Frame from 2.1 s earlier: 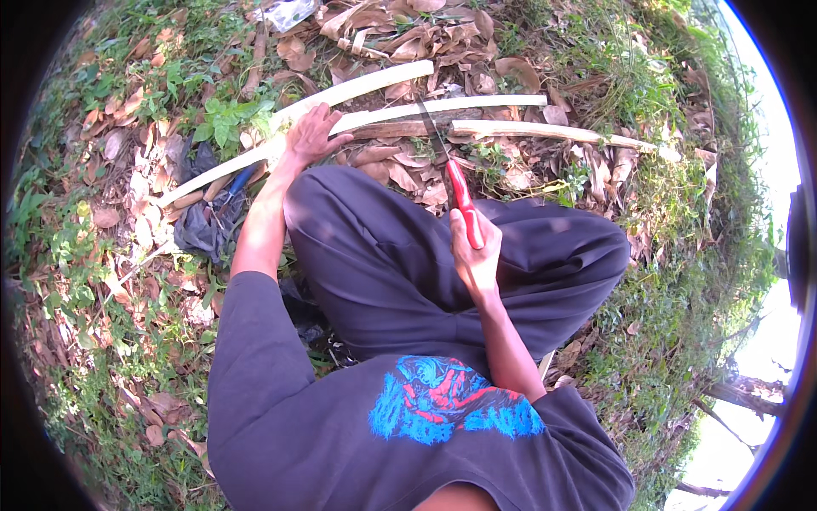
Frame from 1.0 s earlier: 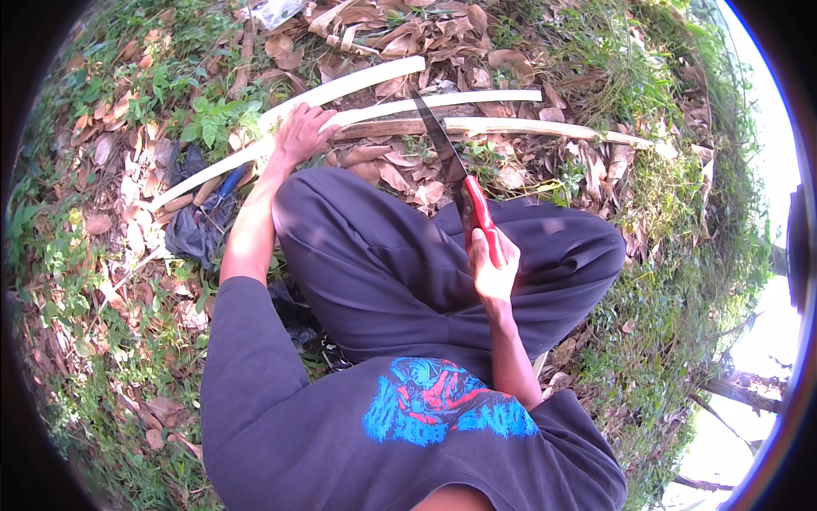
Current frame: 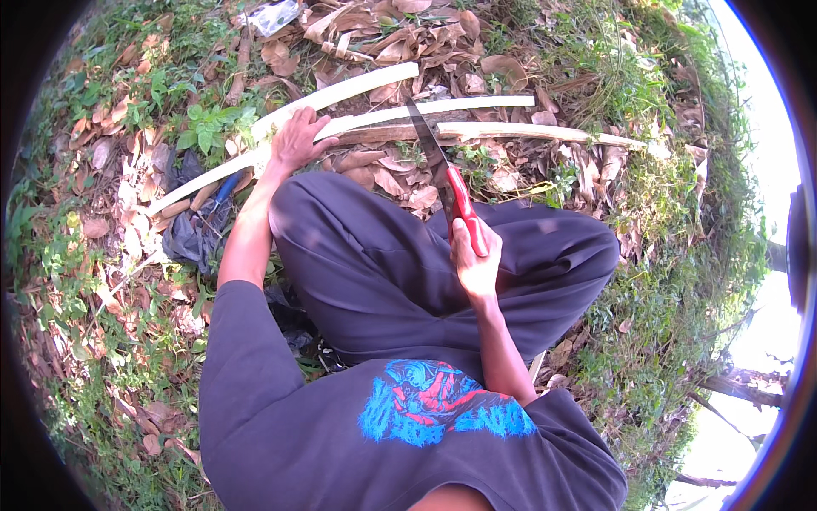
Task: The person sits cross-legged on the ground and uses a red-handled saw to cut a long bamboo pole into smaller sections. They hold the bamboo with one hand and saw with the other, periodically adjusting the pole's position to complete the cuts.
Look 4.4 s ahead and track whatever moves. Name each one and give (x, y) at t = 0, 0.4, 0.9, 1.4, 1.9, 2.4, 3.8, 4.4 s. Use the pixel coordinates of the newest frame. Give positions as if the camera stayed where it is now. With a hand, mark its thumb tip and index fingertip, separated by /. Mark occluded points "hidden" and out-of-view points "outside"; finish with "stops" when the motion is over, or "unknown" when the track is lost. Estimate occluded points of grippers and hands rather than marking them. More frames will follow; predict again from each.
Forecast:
red-handled saw: (453, 174) (488, 182) (449, 184) (434, 180) (432, 170) (427, 160) (443, 173) (443, 184)
left hand: (333, 136)/(327, 117) (313, 123)/(309, 117) (330, 129)/(319, 123) (329, 126)/(321, 122) (327, 125)/(319, 127) (325, 125)/(316, 131) (324, 122)/(323, 116) (325, 123)/(321, 121)
right hand: (458, 221)/(459, 238) (488, 242)/(483, 248) (451, 238)/(453, 247) (435, 225)/(441, 236) (432, 217)/(436, 228) (428, 206)/(430, 213) (440, 223)/(442, 233) (442, 233)/(446, 241)

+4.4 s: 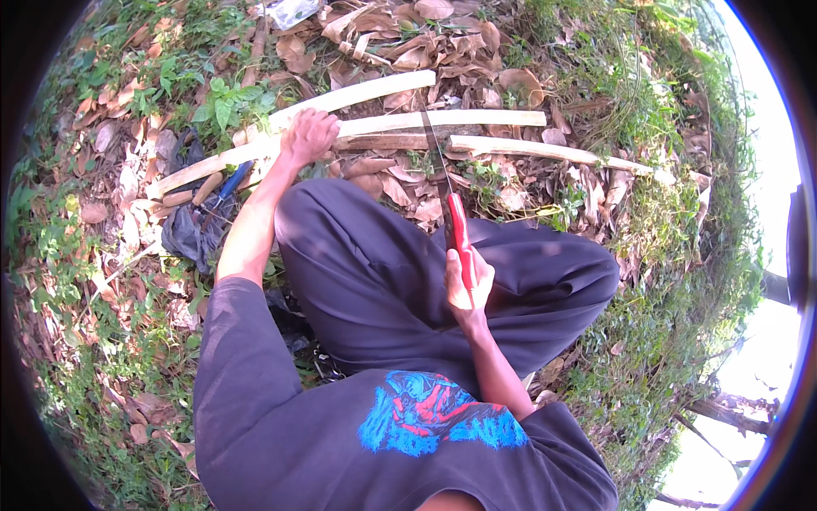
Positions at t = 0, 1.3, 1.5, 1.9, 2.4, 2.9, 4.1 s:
red-handled saw: (453, 202) (447, 212) (444, 178) (446, 184) (452, 198) (445, 185) (446, 231)
right hand: (448, 251)/(451, 260) (449, 256)/(450, 270) (449, 227)/(449, 242) (451, 231)/(451, 247) (455, 249)/(454, 260) (449, 236)/(451, 251) (442, 277)/(448, 282)

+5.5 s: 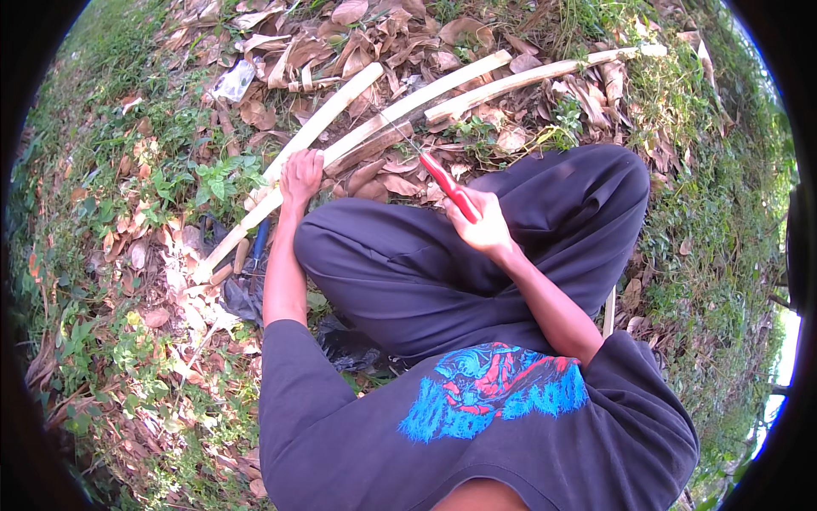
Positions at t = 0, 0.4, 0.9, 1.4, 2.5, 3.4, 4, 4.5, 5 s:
red-handled saw: (428, 161) (425, 152) (431, 160) (430, 157) (424, 151) (446, 174) (425, 161) stops
right hand: (449, 205)/(457, 211) (450, 193)/(454, 200) (454, 203)/(460, 209) (457, 201)/(466, 213) (449, 192)/(458, 205) (474, 218)/(478, 231) (450, 205)/(458, 217) stops

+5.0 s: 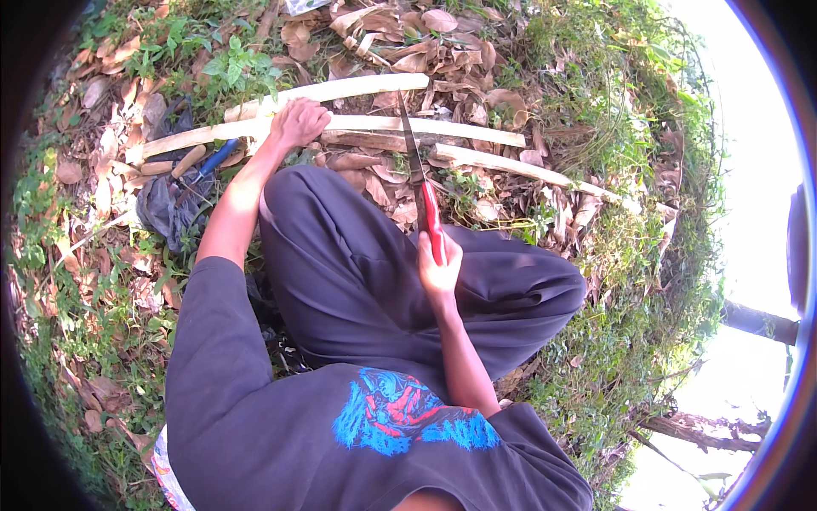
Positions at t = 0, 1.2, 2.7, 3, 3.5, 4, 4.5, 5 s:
red-handled saw: (425, 188) (420, 186) (416, 169) (423, 213) (421, 204) (422, 193) (415, 187) (419, 188)
long wide bamboo strip: (336, 121) (335, 121) (350, 122) (349, 124) (351, 121) (353, 129) (357, 127) (361, 128)
left hand: (320, 123)/(322, 117) (317, 123)/(317, 118) (317, 114)/(311, 115) (317, 116)/(309, 118) (314, 117)/(311, 116) (318, 118)/(311, 118) (331, 135)/(318, 117) (321, 126)/(315, 112)
right hand: (422, 234)/(422, 246) (415, 233)/(414, 248) (410, 220)/(411, 230) (419, 260)/(420, 267) (416, 255)/(414, 256) (413, 243)/(411, 251) (407, 236)/(405, 239) (410, 233)/(408, 237)

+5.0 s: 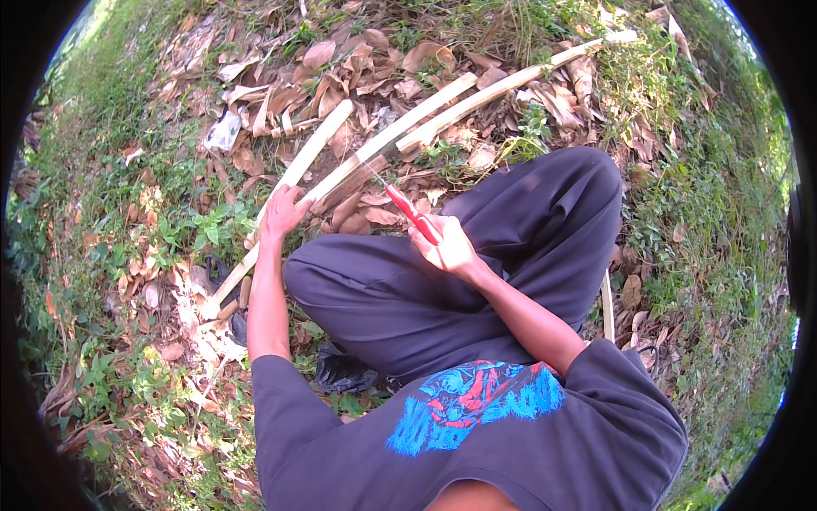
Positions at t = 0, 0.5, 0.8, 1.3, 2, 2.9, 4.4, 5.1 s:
red-handled saw: (394, 194) (445, 141) (491, 132) (489, 132) (469, 141) (464, 141) (430, 173) (436, 169)
long wide bamboo strip: (324, 187) (349, 173) (349, 173) (349, 173) (314, 192) (337, 195) (327, 197) (327, 196)
tapered bamboo strip: (508, 83) (508, 83) (509, 79) (459, 85) (454, 99) stops
left hand: (312, 201)/(301, 194) (401, 162)/(393, 144) (399, 149)/(394, 144) (331, 166)/(325, 158) (296, 220)/(284, 200) (338, 197)/(319, 190) (347, 156)/(340, 157) (367, 157)/(346, 145)
right hand: (414, 234)/(418, 237) (462, 199)/(466, 207) (490, 182)/(495, 197) (489, 184)/(495, 199) (476, 192)/(479, 202) (472, 195)/(480, 207) (461, 209)/(460, 213) (471, 208)/(477, 220)

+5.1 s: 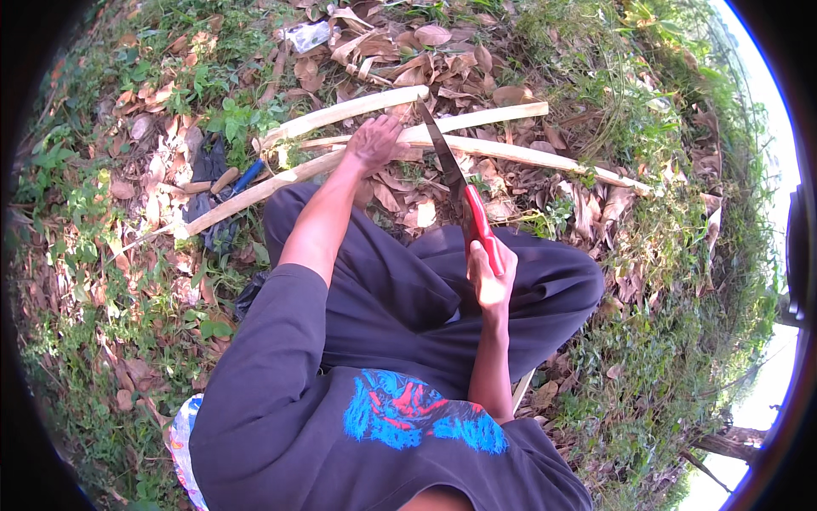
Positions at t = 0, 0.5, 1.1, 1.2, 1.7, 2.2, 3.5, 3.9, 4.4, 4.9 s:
red-handled saw: (468, 192) (490, 192) (475, 208) (468, 204) (449, 189) (442, 192) stops
long wide bamboo strip: (360, 149) (384, 109) (362, 133) (361, 134) (361, 137) (362, 136) (357, 131) (362, 135) stops
left hand: (409, 143)/(398, 122) (406, 119)/(394, 102) (399, 140)/(398, 118) (403, 134)/(397, 119) (404, 135)/(394, 127) (406, 124)/(391, 129) (361, 124)/(360, 124) (374, 125)/(367, 131) (395, 124)/(381, 122) (406, 122)/(392, 133)
right hand: (475, 241)/(472, 254) (495, 257)/(488, 264) (480, 262)/(476, 274) (470, 258)/(467, 269) (448, 241)/(447, 253) (439, 242)/(440, 253) (430, 245)/(432, 254) (429, 247)/(431, 254) (431, 239)/(432, 254) (435, 240)/(436, 255)

